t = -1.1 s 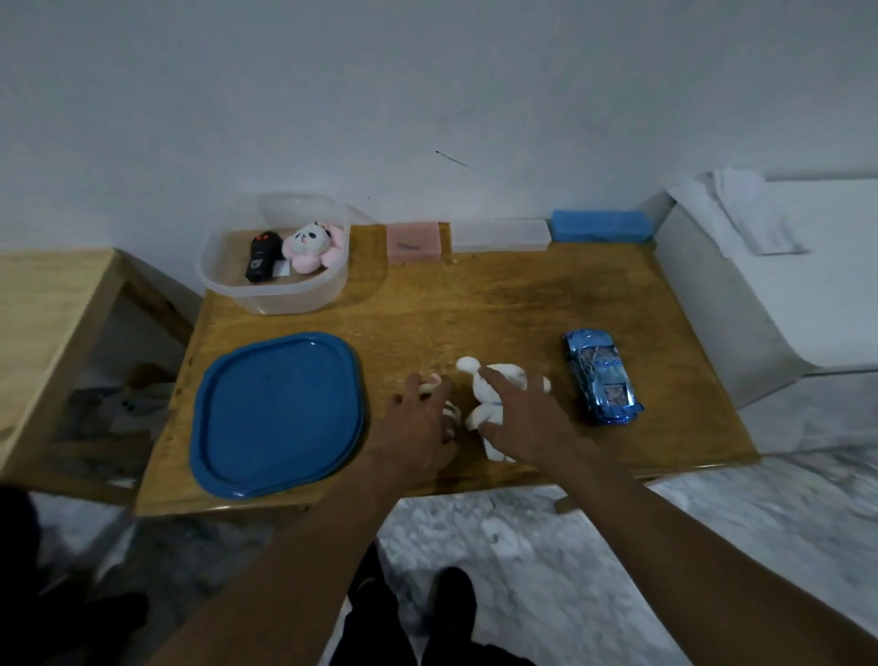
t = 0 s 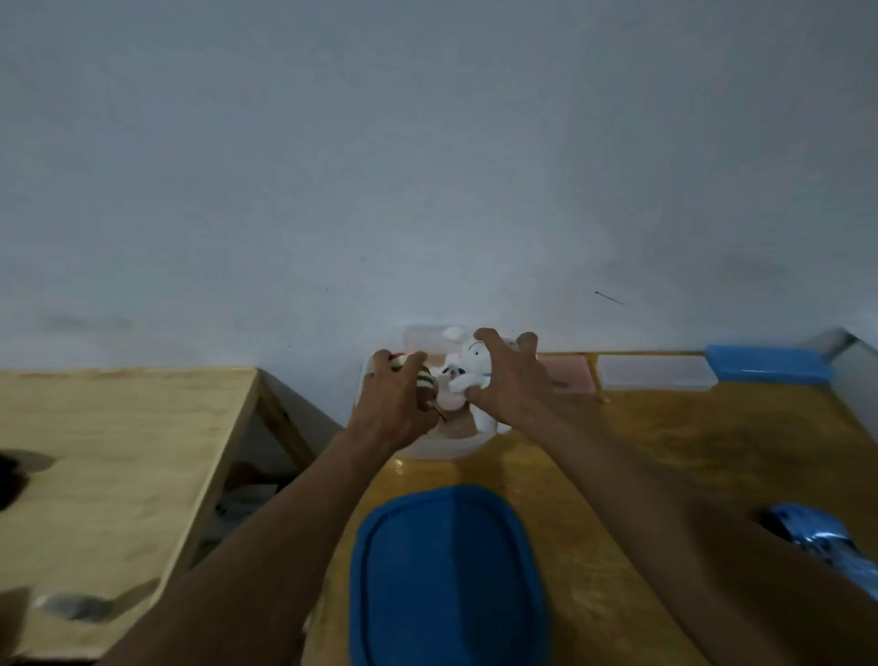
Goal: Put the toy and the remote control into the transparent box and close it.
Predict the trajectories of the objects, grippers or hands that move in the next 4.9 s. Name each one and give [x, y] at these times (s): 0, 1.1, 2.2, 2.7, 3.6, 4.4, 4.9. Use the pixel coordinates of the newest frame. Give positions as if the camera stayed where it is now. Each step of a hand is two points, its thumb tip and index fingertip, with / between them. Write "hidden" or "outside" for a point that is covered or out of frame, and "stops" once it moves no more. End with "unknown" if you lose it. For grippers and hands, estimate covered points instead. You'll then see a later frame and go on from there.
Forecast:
white plush toy: [480, 382] [440, 396] [454, 426] hidden hidden hidden hidden
striped cake-slice plush toy: [418, 382] [399, 401] [395, 421] hidden hidden hidden hidden
blue plastic lid: [449, 590] [449, 590] [450, 598] [438, 449] [429, 383] stops
left hand: [433, 409]/[418, 353] [415, 421]/[406, 372] outside/[357, 578] [375, 508]/[354, 428] [381, 416]/[365, 365] [385, 415]/[383, 339] [385, 411]/[392, 343]
right hand: [465, 388]/[474, 334] [446, 407]/[459, 365] [534, 630]/[552, 576] [521, 475]/[529, 433] [489, 395]/[491, 385] [487, 384]/[477, 348] [483, 403]/[466, 350]

